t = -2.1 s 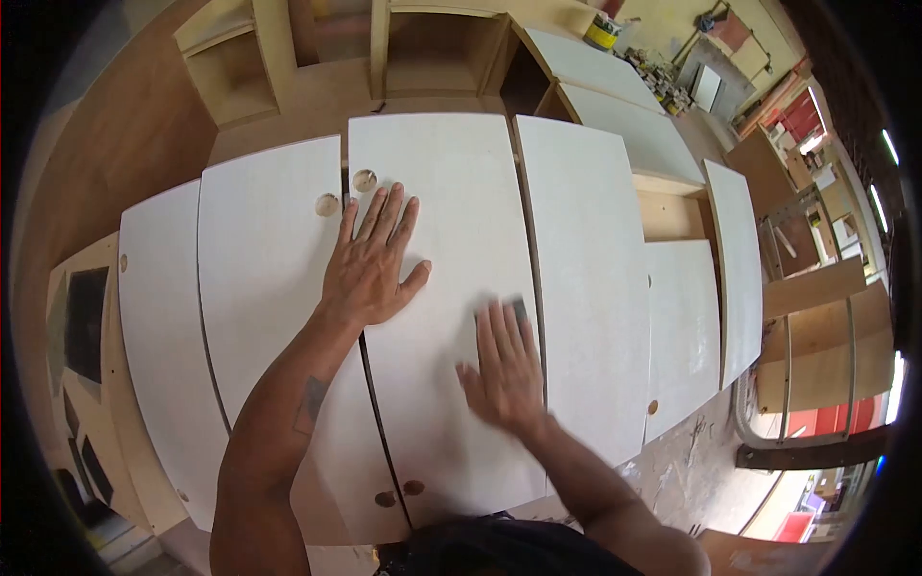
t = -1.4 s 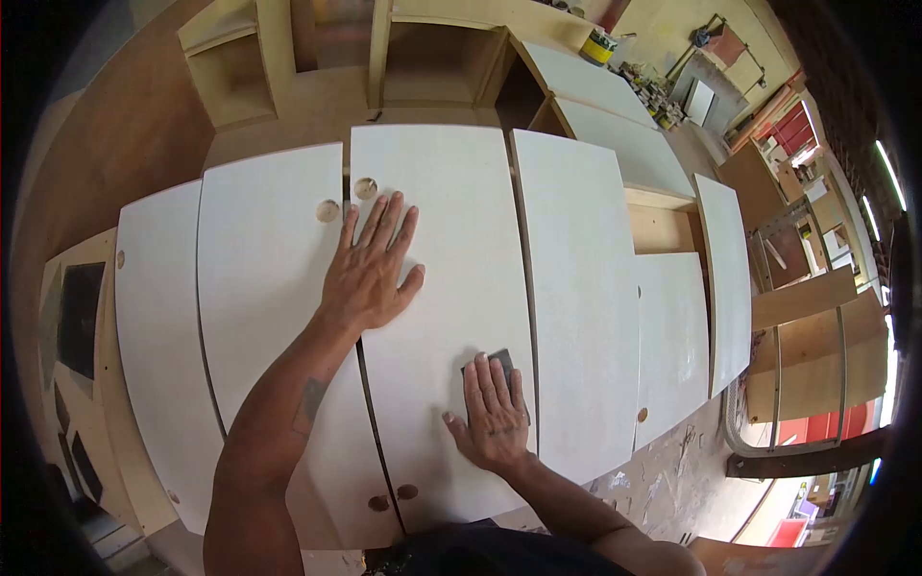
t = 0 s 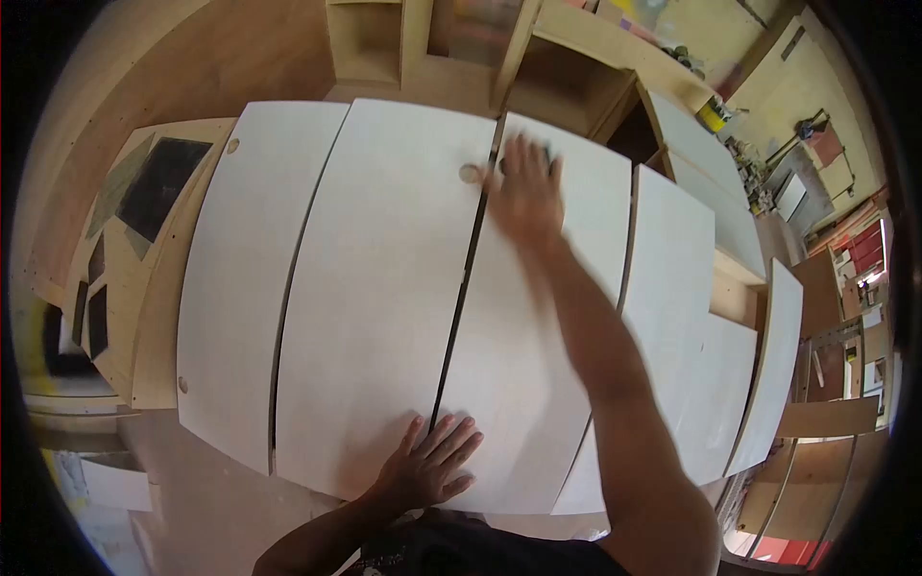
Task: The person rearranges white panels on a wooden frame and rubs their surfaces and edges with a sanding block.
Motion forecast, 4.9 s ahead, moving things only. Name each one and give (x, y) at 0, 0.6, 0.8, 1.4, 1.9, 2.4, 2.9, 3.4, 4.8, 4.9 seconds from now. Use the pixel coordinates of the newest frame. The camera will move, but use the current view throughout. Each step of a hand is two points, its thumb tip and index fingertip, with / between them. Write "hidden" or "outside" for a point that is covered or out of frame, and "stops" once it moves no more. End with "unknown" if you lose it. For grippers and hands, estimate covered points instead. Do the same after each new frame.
dark gray sanding block: (527, 164) (523, 159) (506, 248) (469, 408) (463, 432) (464, 442) (508, 436) (580, 416) (573, 423) (569, 384)
left hand: (472, 479)/(474, 440) (474, 479)/(474, 440) (472, 480)/(475, 440) (398, 397)/(400, 357) (538, 275)/(538, 220) (536, 273)/(543, 219) (536, 269)/(542, 219) stops
right hand: (488, 174)/(516, 138) (466, 161)/(509, 127) (445, 258)/(492, 207) (409, 429)/(453, 384) (400, 453)/(445, 413) (408, 460)/(446, 428) (441, 457)/(490, 419) (529, 431)/(571, 400) (531, 435)/(567, 411) (511, 394)/(563, 371)

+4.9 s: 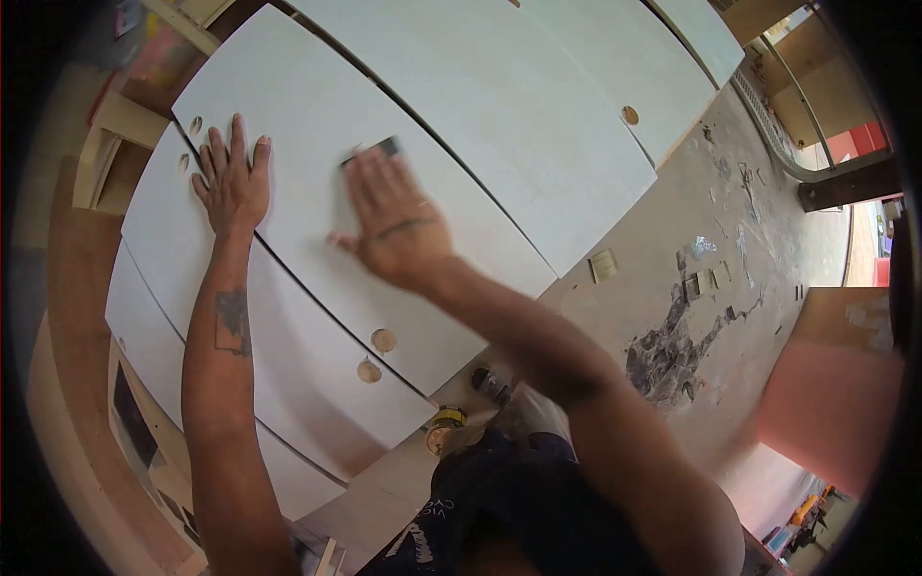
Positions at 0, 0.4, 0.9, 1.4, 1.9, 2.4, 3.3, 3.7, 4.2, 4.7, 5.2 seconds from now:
dark gray sanding block: (375, 164) (483, 316) (606, 304) (494, 145) outside outside outside (483, 15) outside outside (497, 165)
left hand: (265, 143)/(234, 118) (265, 145)/(235, 121) (259, 145)/(230, 117) (286, 102)/(256, 76) (267, 37)/(252, 29) (269, 38)/(251, 31) (276, 36)/(251, 32) stops
right hand: (336, 233)/(355, 163) (489, 369)/(460, 328) (606, 337)/(600, 278) (489, 224)/(475, 151) (271, 17)/outside outside outside (463, 63)/(462, 13) outside (401, 2)/outside (483, 246)/(475, 171)

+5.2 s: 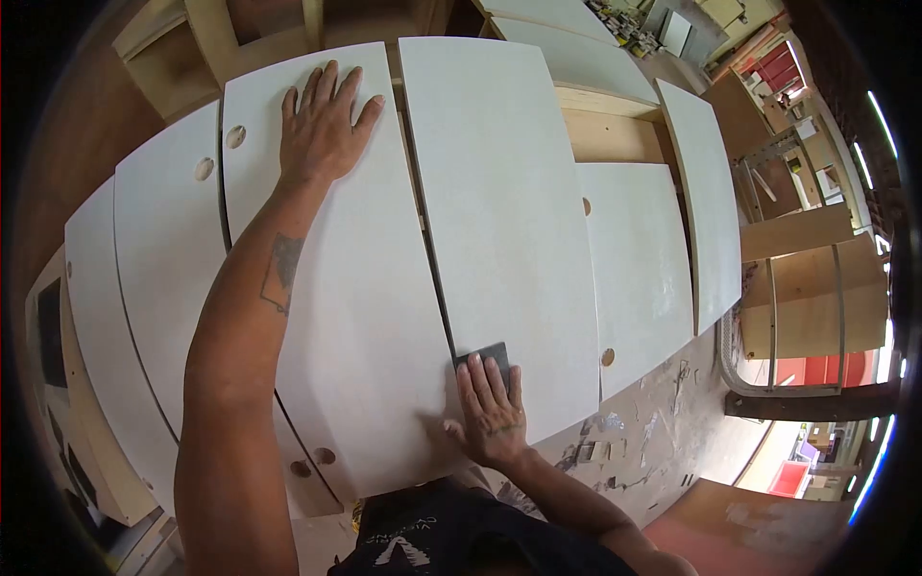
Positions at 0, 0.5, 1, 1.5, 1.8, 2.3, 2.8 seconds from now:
dark gray sanding block: (484, 366) (475, 179) (562, 387) (593, 390) (603, 300) (608, 311) (599, 300)
right hand: (439, 422)/(464, 363) (399, 222)/(443, 162) (511, 432)/(546, 384) (547, 435)/(584, 386) (552, 349)/(593, 294) stops

